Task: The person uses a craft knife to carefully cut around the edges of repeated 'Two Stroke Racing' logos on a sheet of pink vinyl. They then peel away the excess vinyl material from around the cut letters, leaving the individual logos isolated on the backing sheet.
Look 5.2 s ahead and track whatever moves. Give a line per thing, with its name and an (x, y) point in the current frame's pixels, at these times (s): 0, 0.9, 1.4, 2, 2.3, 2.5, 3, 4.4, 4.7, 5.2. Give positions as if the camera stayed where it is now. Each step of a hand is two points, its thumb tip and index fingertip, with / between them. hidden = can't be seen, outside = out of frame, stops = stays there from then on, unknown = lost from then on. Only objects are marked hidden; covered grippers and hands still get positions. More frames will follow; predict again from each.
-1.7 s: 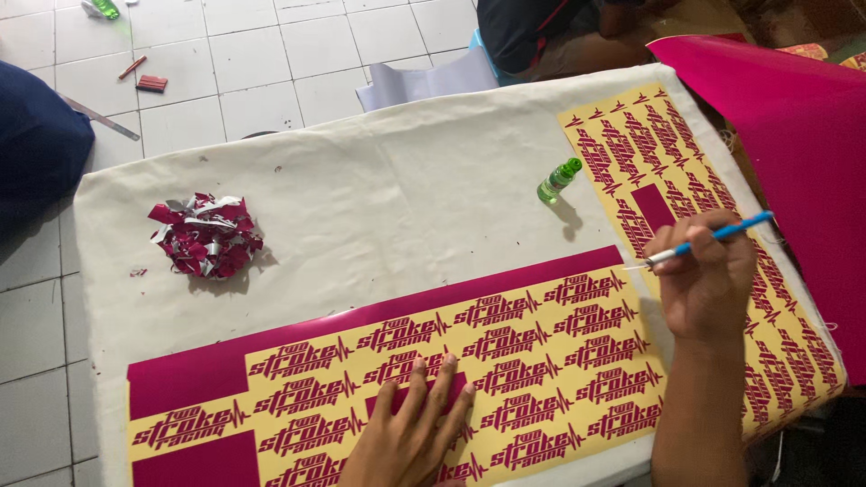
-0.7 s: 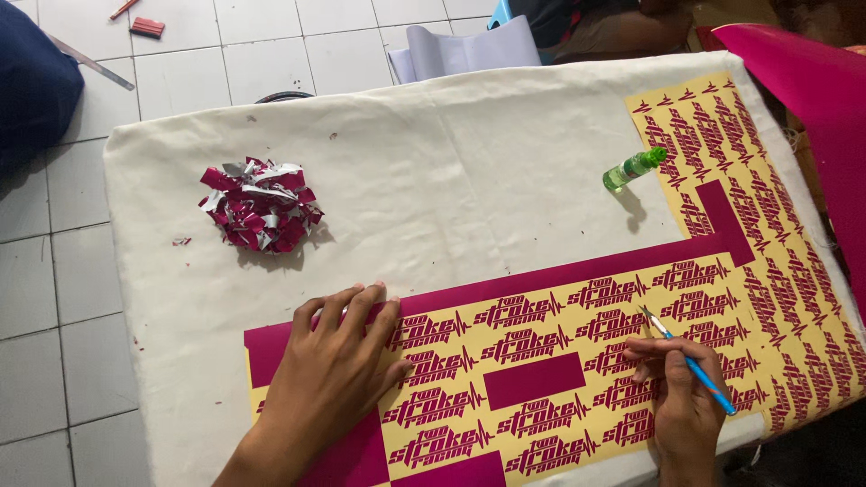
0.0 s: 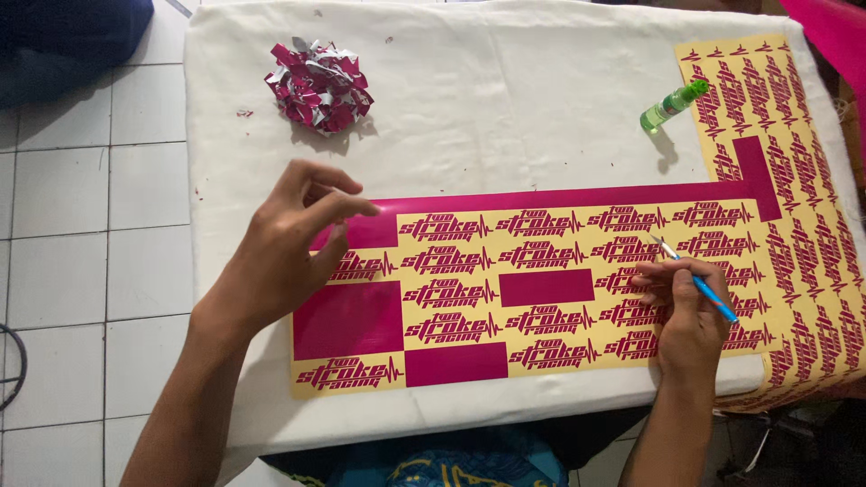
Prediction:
blue craft knife: (695, 280) (710, 292) (703, 292) (676, 336) (577, 343) (576, 340) (575, 334) (616, 333) stops
left hand: (358, 229)/(367, 208) (430, 302)/(440, 271) (429, 285)/(432, 242) (469, 370)/(478, 348) (488, 395)/(486, 367) (484, 398)/(480, 369) (481, 395)/(478, 369) (507, 438)/(527, 364) (489, 446)/(519, 372) (490, 400)/(516, 367)
right hand: (684, 270)/(670, 268) (699, 276)/(674, 274) (695, 280)/(668, 277) (640, 323)/(656, 323) (541, 341)/(557, 338) (542, 338)/(555, 335) (545, 330)/(557, 330) (593, 322)/(609, 327) stops

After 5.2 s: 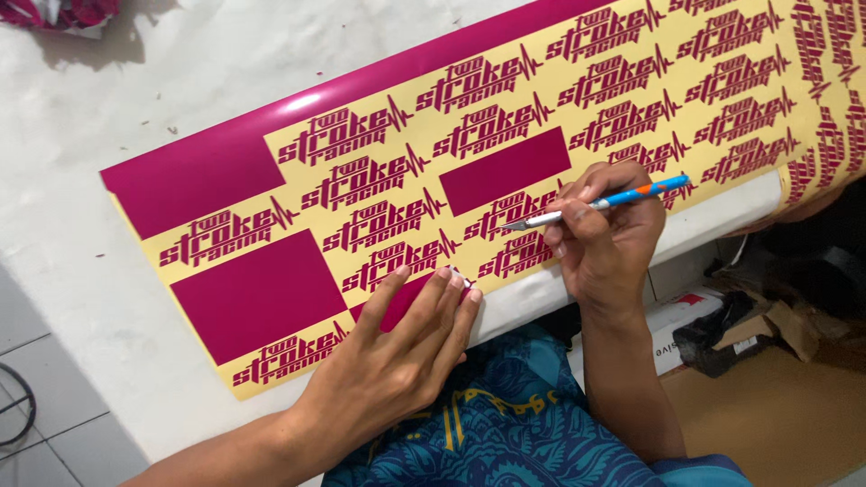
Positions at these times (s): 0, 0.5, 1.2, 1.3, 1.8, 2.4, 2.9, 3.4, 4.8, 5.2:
blue craft knife: (595, 204) (592, 206) (585, 209) (584, 209) (574, 218) (524, 253) (518, 251) (500, 256) (498, 258) (508, 249)
small piece of excess pink vinyl: (410, 298) (403, 303) (425, 310) (424, 310) (400, 323) (390, 332) (397, 327) (395, 320) (346, 363) (332, 363)
left hand: (455, 341)/(477, 293) (456, 351)/(470, 295) (444, 357)/(437, 320) (438, 360)/(432, 320) (430, 376)/(410, 320) (433, 386)/(409, 316) (432, 388)/(405, 317) (431, 391)/(402, 317) (412, 403)/(365, 322) (403, 399)/(345, 328)
right hand: (566, 199)/(586, 200) (560, 199)/(579, 200) (552, 206)/(574, 204) (552, 206)/(572, 204) (537, 211)/(557, 215) (484, 252)/(505, 255) (478, 252)/(500, 253) (466, 258)/(485, 257) (459, 262)/(479, 260) (470, 257)/(491, 250)

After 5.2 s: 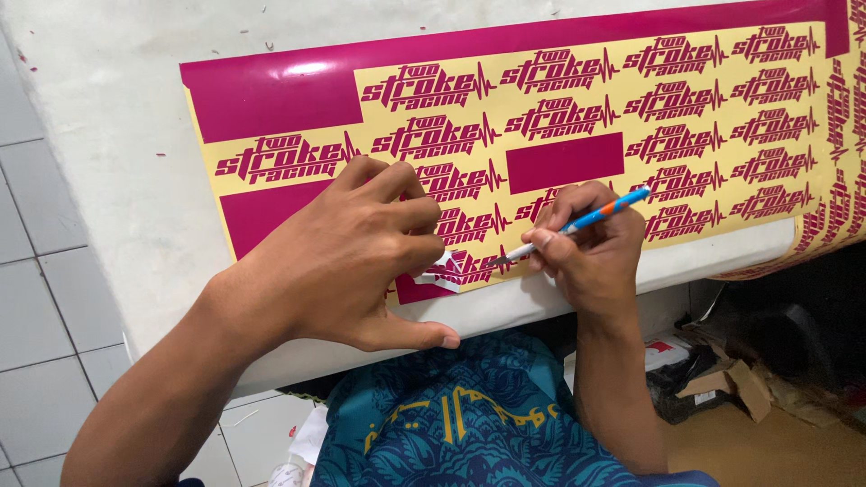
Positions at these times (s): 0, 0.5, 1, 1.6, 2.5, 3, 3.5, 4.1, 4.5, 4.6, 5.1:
blue craft knife: (571, 229) (549, 227) (544, 224) (542, 225) (533, 231) (540, 230) (537, 235) (535, 237) (533, 235) (532, 236) (511, 246)
small piece of excess pink vinyl: (433, 277) (425, 280) (425, 277) (423, 277) (423, 279) (421, 277) stops
left hand: (460, 348)/(401, 273) (454, 352)/(388, 280) (455, 351)/(391, 273) (453, 351)/(388, 274) (449, 350)/(383, 280) (446, 347)/(374, 284) (443, 347)/(373, 280) (441, 344)/(374, 279) (441, 340)/(373, 280) (442, 342)/(372, 282) (441, 344)/(378, 277)
right hand: (531, 231)/(554, 227) (503, 222)/(527, 225) (500, 222)/(523, 223) (498, 222)/(521, 223) (488, 235)/(510, 228) (497, 226)/(523, 226) (494, 233)/(515, 233) (492, 239)/(519, 238) (490, 234)/(514, 234) (489, 237)/(513, 237) (472, 254)/(491, 245)

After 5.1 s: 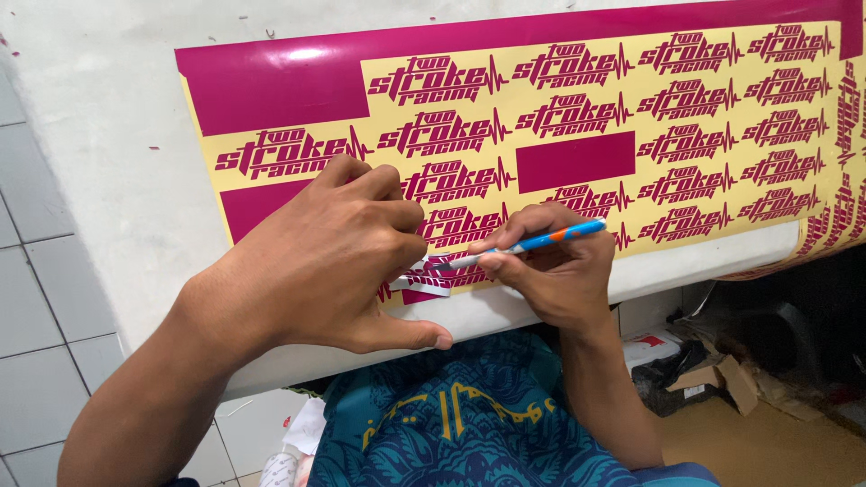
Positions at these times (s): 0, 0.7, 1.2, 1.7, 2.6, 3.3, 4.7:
blue craft knife: (522, 246) (547, 245) (538, 232) (543, 234) (532, 247) (525, 250) (525, 235)
small piece of excess pink vinyl: (424, 277) (421, 280) (416, 278) (415, 278) (410, 275) (407, 276) (397, 289)
left hand: (450, 347)/(384, 276) (446, 350)/(367, 286) (441, 352)/(361, 291) (438, 348)/(358, 283) (436, 345)/(355, 277) (433, 342)/(349, 277) (388, 360)/(336, 304)
right hand: (481, 254)/(502, 244) (502, 239)/(531, 231) (498, 227)/(525, 226) (496, 230)/(527, 232) (489, 248)/(514, 247) (484, 252)/(506, 254) (485, 229)/(508, 234)

